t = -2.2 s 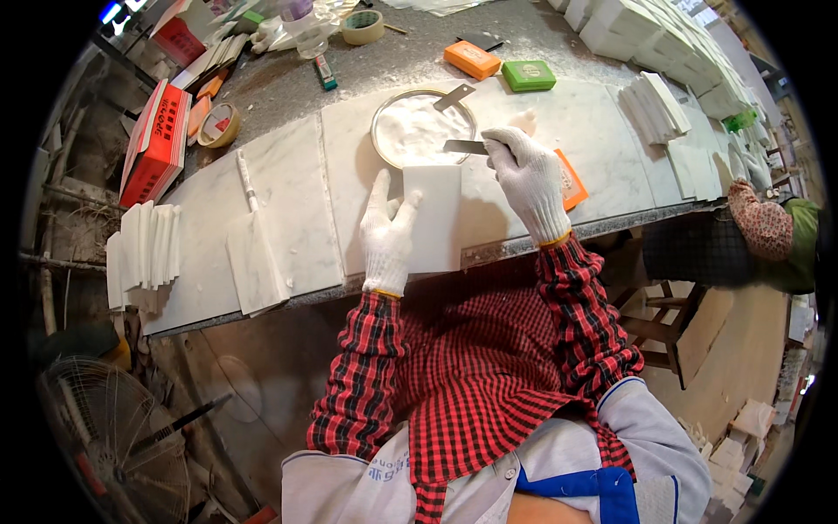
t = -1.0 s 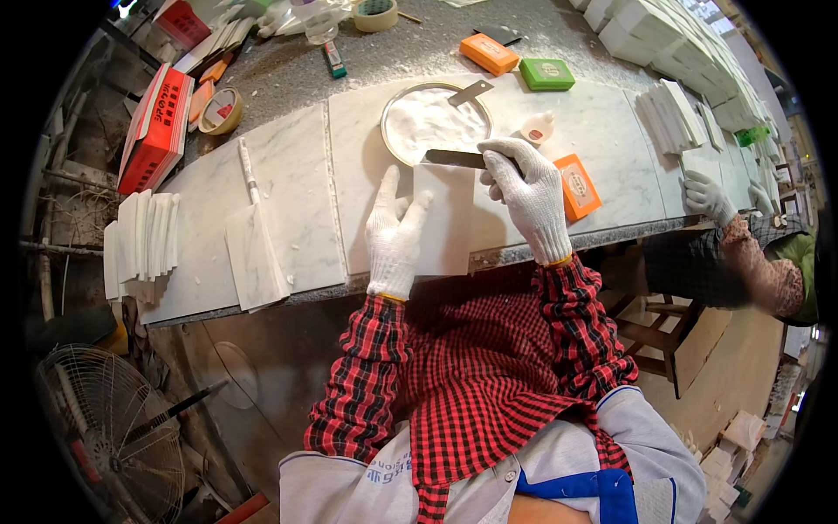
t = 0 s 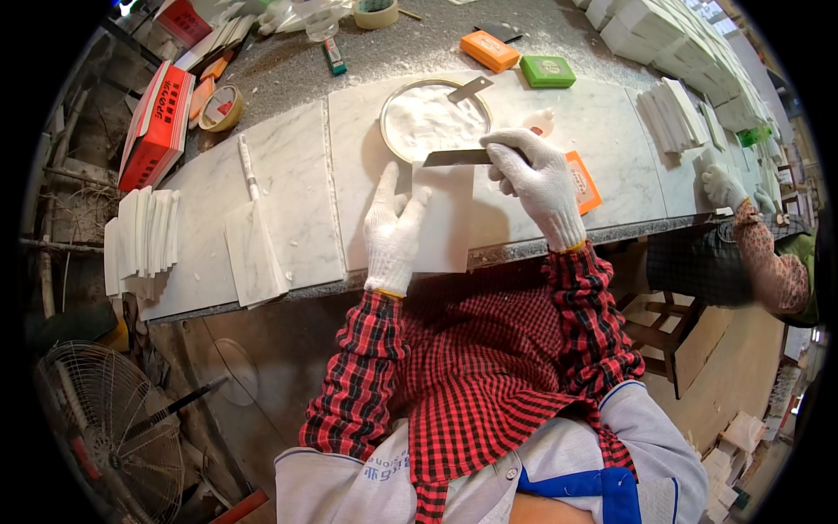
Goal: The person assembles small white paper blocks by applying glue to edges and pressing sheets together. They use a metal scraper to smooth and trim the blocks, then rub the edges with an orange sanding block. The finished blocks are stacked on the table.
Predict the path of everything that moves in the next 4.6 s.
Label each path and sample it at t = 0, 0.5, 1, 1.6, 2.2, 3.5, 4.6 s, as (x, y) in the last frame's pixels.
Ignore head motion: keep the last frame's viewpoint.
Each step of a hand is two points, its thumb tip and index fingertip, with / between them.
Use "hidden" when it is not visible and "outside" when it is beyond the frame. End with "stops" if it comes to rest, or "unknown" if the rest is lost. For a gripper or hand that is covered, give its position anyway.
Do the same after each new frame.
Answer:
white rectangular tile block: (441, 217) (445, 222) (448, 231) (445, 235) (446, 233) (444, 234) (439, 225)
metal scraper blade: (463, 157) (477, 147) (478, 149) (478, 149) (478, 149) (478, 149) (488, 143)
small white glue bottle with red label: (538, 124) (538, 124) (540, 128) (509, 209) (491, 193) (555, 118) (539, 120)
left hand: (424, 192)/(390, 171) (430, 195)/(393, 171) (437, 202)/(398, 172) (440, 203)/(403, 172) (444, 203)/(405, 171) (436, 205)/(402, 172) (426, 188)/(392, 172)
right hand: (493, 149)/(483, 144) (495, 137)/(494, 131) (541, 133)/(556, 120) (520, 205)/(508, 207) (506, 185)/(497, 192) (551, 123)/(550, 108) (509, 139)/(495, 136)

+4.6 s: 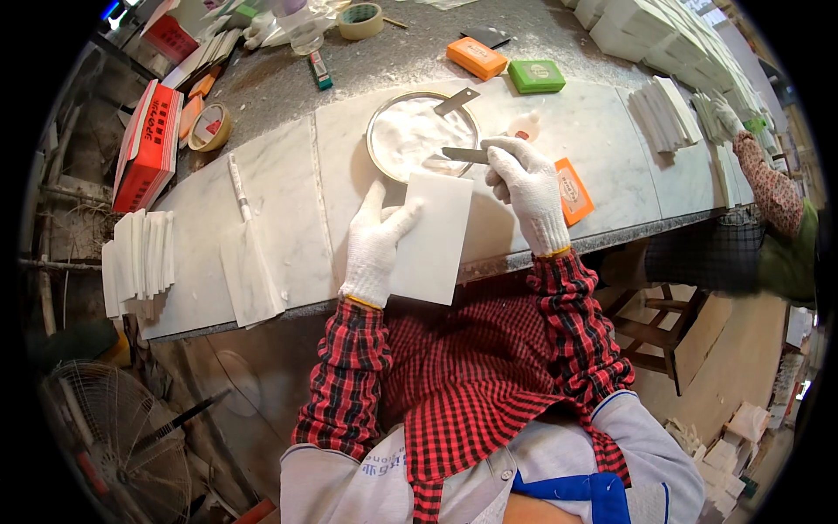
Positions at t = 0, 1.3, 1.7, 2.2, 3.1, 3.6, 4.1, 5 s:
white rectangular tile block: (429, 237) (406, 215) (398, 207) (392, 191) (362, 237) (398, 261) (395, 261) (402, 259)
metal scraper blade: (474, 156) (481, 145) (476, 130) (489, 138) (486, 172) (515, 215) (501, 207) (451, 207)
left hand: (415, 202)/(381, 186) (411, 175)/(382, 116) (415, 166)/(394, 117) (402, 151)/(404, 119) (389, 190)/(417, 130) (415, 232)/(435, 190) (417, 231)/(423, 194) (450, 286)/(418, 214)
right hand: (495, 151)/(482, 147) (491, 140)/(485, 133) (494, 130)/(486, 119) (503, 136)/(500, 127) (501, 179)/(499, 160) (534, 229)/(529, 230) (520, 210)/(516, 204) (468, 196)/(462, 188)

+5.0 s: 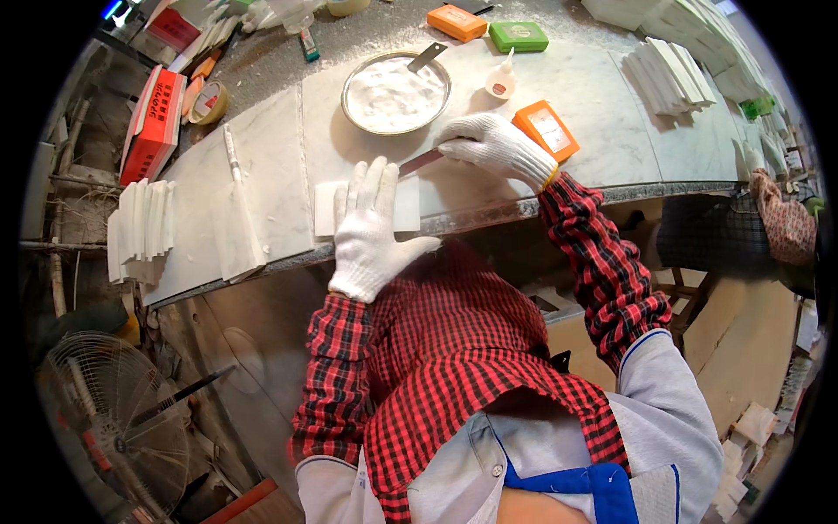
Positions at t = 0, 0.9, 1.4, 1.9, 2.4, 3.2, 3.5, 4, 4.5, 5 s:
white rectangular tile block: (368, 206) (365, 202) (368, 204) (367, 203) (367, 205) (367, 206) (369, 207) (382, 209) (391, 197) (388, 200)
metal scraper blade: (424, 160) (413, 176) (417, 184) (470, 179) (490, 198) (411, 178) (420, 189) (497, 194) (447, 252) (456, 187)
left hand: (428, 241)/(390, 166) (402, 239)/(387, 174) (400, 239)/(388, 177) (418, 240)/(383, 168) (465, 261)/(465, 229) (414, 239)/(393, 173) (411, 237)/(396, 175) (398, 248)/(406, 179) (433, 250)/(399, 177) (406, 255)/(415, 171)
right hand: (443, 149)/(439, 143) (432, 168)/(422, 160) (437, 183)/(431, 176) (492, 192)/(488, 184) (514, 210)/(507, 206) (429, 168)/(423, 158) (438, 191)/(435, 185) (514, 213)/(512, 203) (467, 264)/(459, 257) (482, 201)/(477, 188)

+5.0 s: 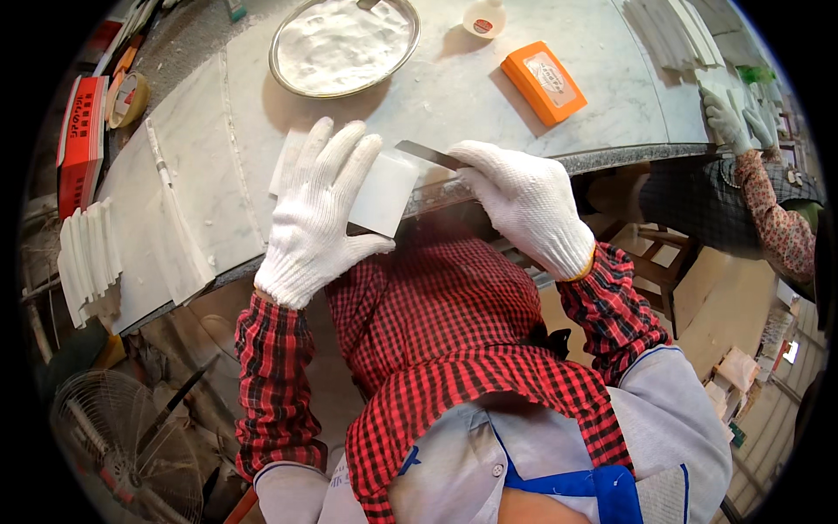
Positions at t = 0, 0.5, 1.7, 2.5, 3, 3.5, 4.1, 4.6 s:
metal scraper blade: (433, 156) (418, 163) (415, 164) (425, 166) (419, 164) stops
left hand: (376, 242)/(377, 140) (380, 230)/(390, 142) (384, 231)/(397, 145) (383, 231)/(398, 142) (382, 223)/(397, 140) (385, 226)/(393, 140) (390, 222)/(390, 144) (391, 221)/(392, 145)
right hand: (469, 173)/(462, 155) (464, 181)/(438, 158) (462, 183)/(440, 166) (463, 182)/(442, 159) (460, 185)/(439, 160) (459, 186)/(439, 161) (459, 182)/(430, 160) (453, 187)/(434, 168)

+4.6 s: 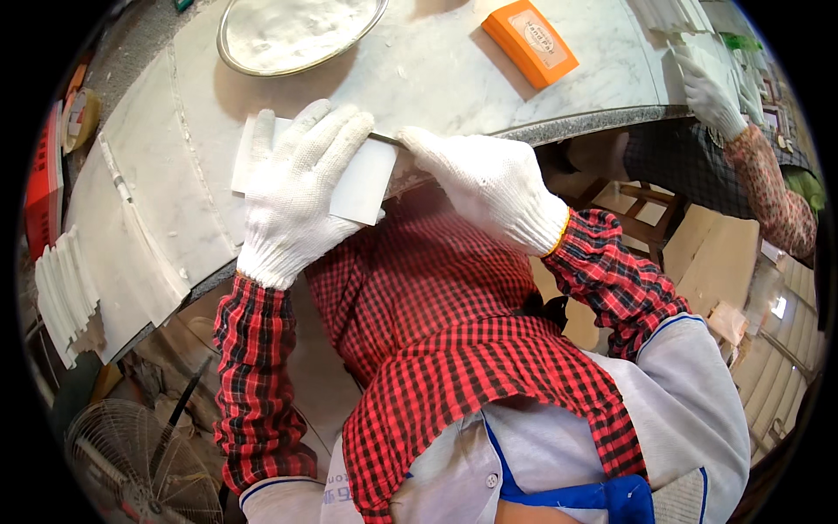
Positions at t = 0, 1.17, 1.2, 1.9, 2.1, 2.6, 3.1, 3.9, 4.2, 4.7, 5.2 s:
white rectangular tile block: (314, 168) (275, 134) (274, 135) (331, 142) (368, 185) (430, 252) (375, 217) (297, 178) stops
metal scraper blade: (389, 139) (443, 99) (449, 102) (472, 73) (477, 89) (443, 137) (442, 116) (322, 129) (328, 130) (325, 142) (321, 126)
left hand: (369, 201)/(364, 119) (312, 147)/(299, 77) (308, 146)/(300, 78) (364, 128)/(363, 103) (380, 159)/(385, 138) (439, 219)/(401, 187) (385, 246)/(394, 175) (304, 186)/(313, 157) (301, 184)/(310, 161) stops
right hand: (436, 159)/(414, 140) (466, 108)/(453, 140) (466, 113)/(455, 143) (509, 121)/(485, 105) (506, 118)/(476, 136) (457, 169)/(432, 165) (484, 152)/(438, 120) (356, 146)/(319, 129) (364, 153)/(321, 137) (369, 163)/(321, 145) (359, 151)/(319, 131)

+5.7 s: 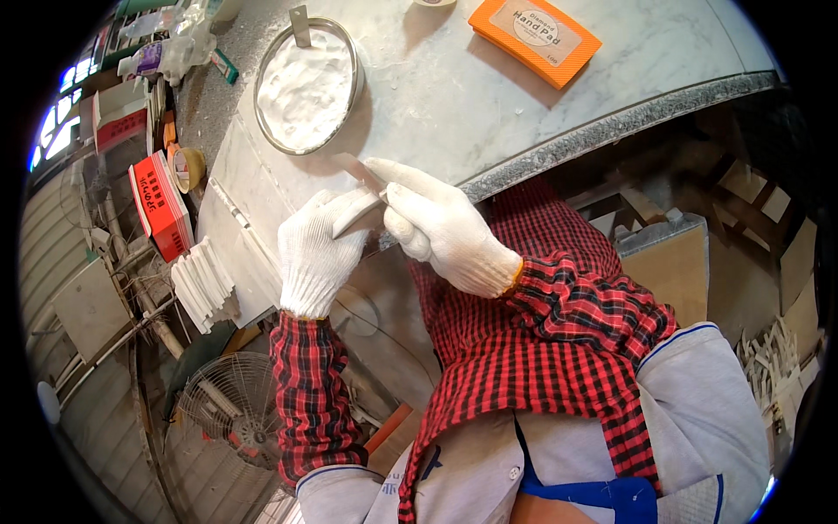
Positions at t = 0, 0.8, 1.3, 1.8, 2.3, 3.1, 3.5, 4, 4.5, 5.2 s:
white rectangular tile block: (357, 214) (369, 219) (370, 197) (375, 187) (381, 190) (382, 196) (379, 191) (385, 195) stops
metal scraper blade: (363, 174) (439, 140) (410, 150) (371, 185) (380, 193) (385, 196) (400, 185) (447, 193) (369, 210) (364, 212)
left hand: (366, 216)/(370, 195) (365, 221)/(381, 191) (362, 195)/(369, 171) (360, 189)/(347, 186) (350, 193)/(345, 177) (353, 202)/(347, 185) (350, 198)/(344, 187) (352, 198)/(348, 187) (364, 201)/(351, 181) (365, 198)/(346, 183)
right hand: (392, 194)/(366, 175) (478, 174)/(442, 158) (405, 171)/(442, 139) (366, 172)/(386, 156) (383, 182)/(392, 166) (383, 182)/(397, 159) (395, 170)/(415, 150) (441, 183)/(457, 166) (366, 194)/(377, 173) (357, 197)/(373, 176)

